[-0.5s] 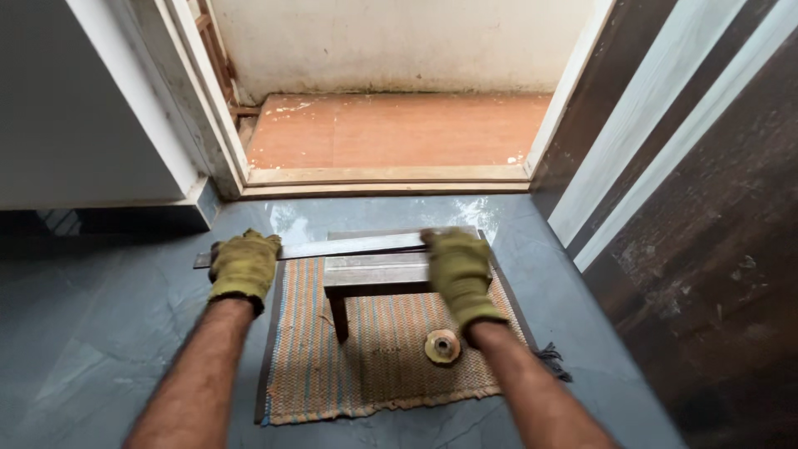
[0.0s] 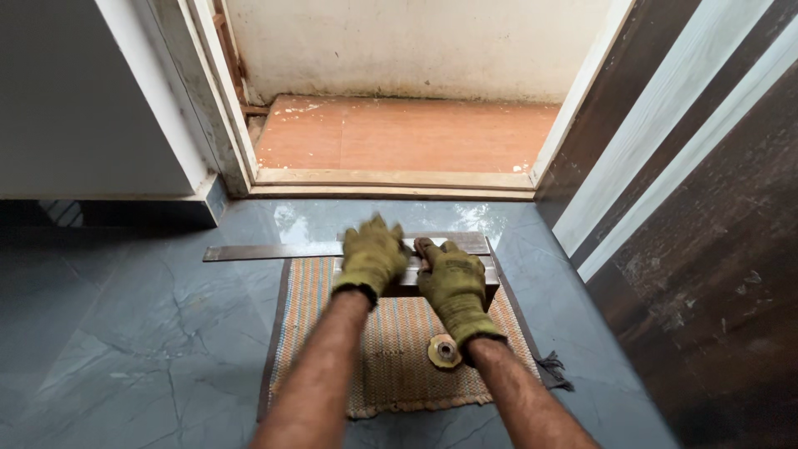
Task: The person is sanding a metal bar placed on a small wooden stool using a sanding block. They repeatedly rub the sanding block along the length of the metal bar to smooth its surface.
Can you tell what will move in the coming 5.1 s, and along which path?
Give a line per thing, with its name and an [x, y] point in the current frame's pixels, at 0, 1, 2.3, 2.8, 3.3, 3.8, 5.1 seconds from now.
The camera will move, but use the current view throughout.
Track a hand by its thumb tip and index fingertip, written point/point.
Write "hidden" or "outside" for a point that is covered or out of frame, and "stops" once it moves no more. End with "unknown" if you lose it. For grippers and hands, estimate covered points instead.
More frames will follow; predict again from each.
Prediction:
small dark sanding block: [423, 247] [432, 236] [458, 245] [438, 237] [433, 246] [438, 237] [434, 246]
right hand: [429, 255]/[424, 238] [444, 247]/[433, 227] [455, 255]/[451, 240] [443, 257]/[443, 237] [433, 254]/[435, 236] [441, 254]/[438, 238] [435, 256]/[437, 244]

